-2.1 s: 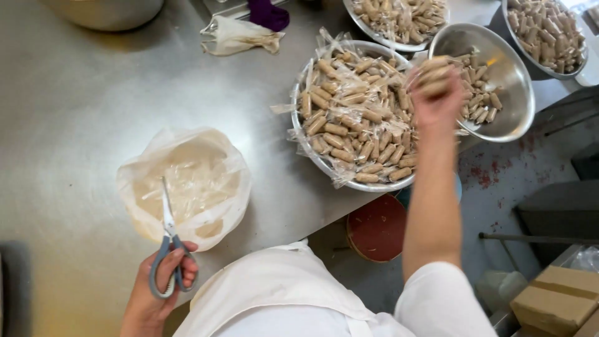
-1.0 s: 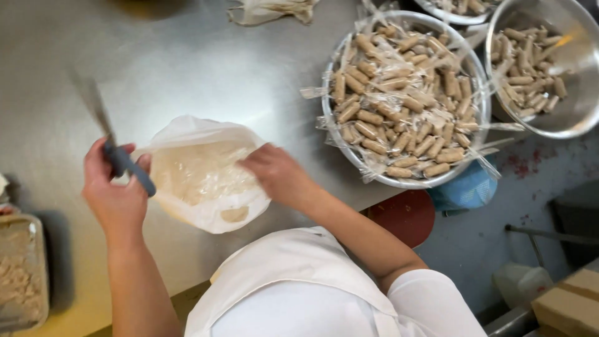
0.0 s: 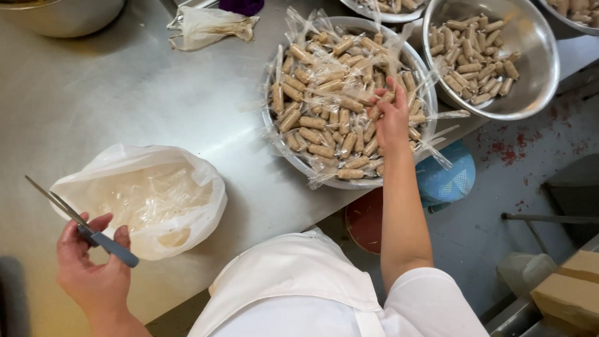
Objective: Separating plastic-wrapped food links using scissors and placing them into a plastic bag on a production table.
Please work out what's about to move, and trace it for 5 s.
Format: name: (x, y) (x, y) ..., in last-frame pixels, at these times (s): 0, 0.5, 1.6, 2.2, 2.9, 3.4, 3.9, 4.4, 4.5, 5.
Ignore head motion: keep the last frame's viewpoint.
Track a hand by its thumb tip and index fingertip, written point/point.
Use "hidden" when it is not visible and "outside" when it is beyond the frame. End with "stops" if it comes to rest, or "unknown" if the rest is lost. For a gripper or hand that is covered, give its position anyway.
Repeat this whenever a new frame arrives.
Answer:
gray-handled scissors: (84, 228) (249, 188) (246, 189) (248, 196) (239, 202) (321, 168) (293, 179) (231, 210) (211, 218) (166, 261)
bunch of wrapped tan links: (382, 103) (355, 103) (401, 98) (375, 146) (360, 151) (351, 126) (368, 139) (349, 172) (352, 163) (185, 163)
left hand: (123, 230)/(78, 219) (244, 203)/(243, 179) (244, 199)/(243, 179) (242, 210)/(240, 188) (238, 218)/(234, 192) (331, 185)/(324, 159) (306, 194)/(300, 173) (252, 229)/(243, 214) (233, 238)/(226, 224) (176, 284)/(177, 273)
right hand: (378, 102)/(388, 79) (344, 108)/(344, 104) (404, 111)/(410, 69) (365, 157)/(370, 139) (367, 160)/(356, 156) (339, 135)/(348, 116) (346, 151)/(358, 121) (356, 186)/(344, 162) (355, 180)/(353, 149) (187, 187)/(178, 162)

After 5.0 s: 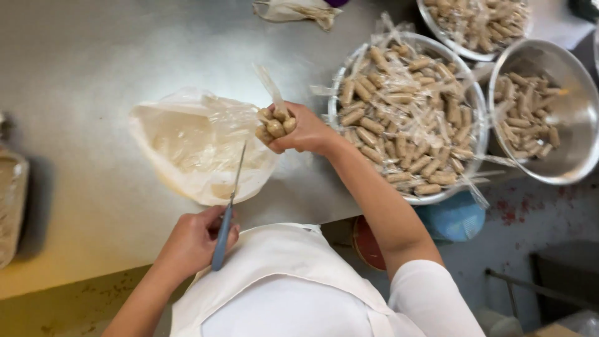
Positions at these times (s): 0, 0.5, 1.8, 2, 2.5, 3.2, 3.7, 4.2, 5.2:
gray-handled scissors: (229, 208) (205, 200) (202, 196) (213, 205) (210, 205) (202, 210) (220, 204) (212, 202) (207, 196)
bunch of wrapped tan links: (275, 124) (247, 129) (241, 152) (244, 145) (243, 156) (254, 109) (256, 115) (250, 124) (244, 136)
left hand: (235, 231)/(235, 222) (212, 224)/(201, 221) (212, 218)/(208, 222) (219, 229)/(212, 228) (216, 229)/(218, 228) (211, 237)/(214, 238) (230, 225)/(232, 232) (223, 219)/(230, 229) (217, 210)/(223, 220)
right hand: (270, 146)/(268, 121) (250, 155)/(239, 126) (253, 166)/(244, 150) (256, 160)/(251, 143) (255, 169)/(252, 155) (246, 120)/(246, 101) (251, 110)/(252, 94) (244, 123)/(248, 105) (236, 133)/(233, 121)

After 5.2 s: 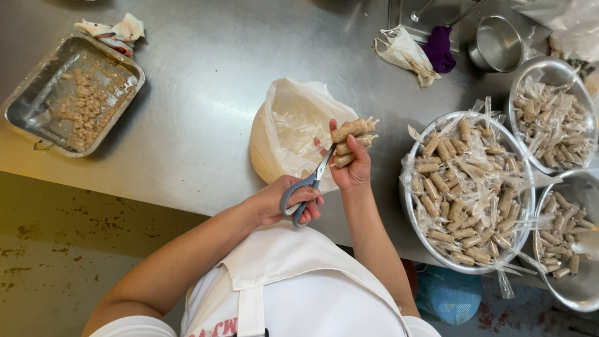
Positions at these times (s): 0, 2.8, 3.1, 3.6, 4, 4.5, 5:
gray-handled scissors: (314, 178) hidden (382, 172) (297, 190) (299, 191) (302, 173) (334, 93)
single wrapped tan link: hidden (597, 154) (459, 132) (344, 156) (337, 162) hidden hidden
right hand: (348, 136)/(350, 125) (594, 158)/(580, 155) (457, 135)/(463, 124) (348, 160)/(345, 152) (344, 165)/(337, 159) (474, 167)/(468, 160) (344, 134)/(352, 123)

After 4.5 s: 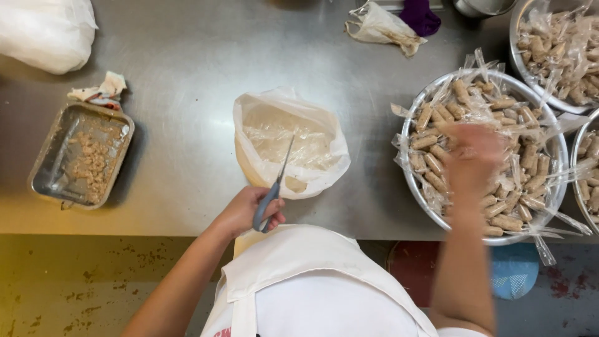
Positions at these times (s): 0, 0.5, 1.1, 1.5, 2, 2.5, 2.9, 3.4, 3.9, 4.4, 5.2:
gray-handled scissors: (276, 185) (295, 97) (234, 96) (231, 109) (219, 100) (263, 132) (280, 144) (321, 148) (382, 165) (392, 177) (388, 188)
bunch of wrapped tan links: hidden hidden hidden hidden hidden hidden hidden (516, 188) (483, 190) (460, 182) (595, 202)
left hand: (283, 201)/(283, 209) (286, 126)/(281, 98) (248, 114)/(230, 97) (247, 126)/(235, 113) (239, 117)/(224, 104) (275, 147)/(264, 126) (286, 155)/(281, 138) (323, 159)/(322, 145) (383, 175)/(385, 155) (375, 188)/(397, 168) (364, 193)/(390, 176)
right hand: (456, 137)/(445, 133) (316, 134)/(322, 122) (320, 161)/(317, 165) (310, 178)/(313, 182) (298, 215)/(299, 210) (422, 184)/(424, 180) (457, 184)/(465, 179) (500, 189)/(518, 189) (478, 189)/(491, 186) (448, 193)/(464, 181) (580, 208)/(596, 195)

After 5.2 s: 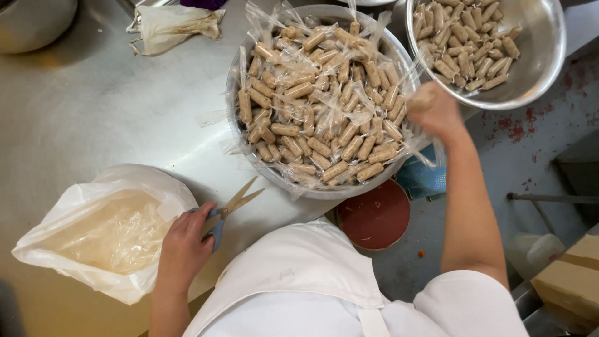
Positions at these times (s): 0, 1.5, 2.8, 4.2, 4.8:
gray-handled scissors: (221, 215) (57, 290) (95, 311) (106, 310) outside
bunch of wrapped tan links: (421, 99) (120, 235) (136, 213) (121, 239) (79, 201)
left hand: (200, 236)/(211, 206) (89, 305)/(73, 282) (106, 334)/(118, 327) (116, 326)/(127, 319) outside
right hand: (410, 114)/(421, 90) (128, 252)/(98, 223) (146, 210)/(114, 201) (129, 228)/(102, 231) (72, 207)/(64, 192)

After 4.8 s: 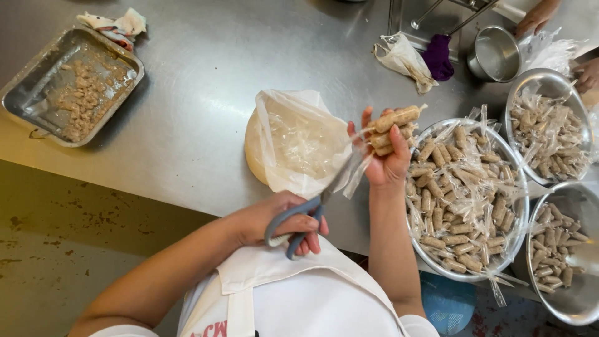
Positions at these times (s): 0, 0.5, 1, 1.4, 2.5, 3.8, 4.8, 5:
gray-handled scissors: (320, 199) (319, 193) (315, 190) (312, 197) (311, 190) (288, 78) (324, 121) (325, 123)
white plastic bag with wrapper scraps: (297, 143) (297, 143) (297, 143) (297, 143) (297, 143) (312, 145) (316, 140) (329, 140)
bunch of wrapped tan links: (393, 129) (377, 136) (364, 141) (365, 141) (357, 149) hidden hidden hidden
left hand: (319, 224)/(318, 233) (324, 210)/(321, 222) (320, 204)/(317, 215) (316, 215)/(312, 226) (315, 209)/(312, 219) (289, 103)/(285, 74) (316, 138)/(325, 115) (321, 141)/(327, 117)
right hand: (388, 128)/(388, 116) (379, 129)/(383, 120) (366, 134)/(363, 128) (364, 134)/(365, 128) (354, 142)/(356, 139) (466, 151)/(478, 141) (331, 200)/(323, 193) (418, 205)/(421, 197)

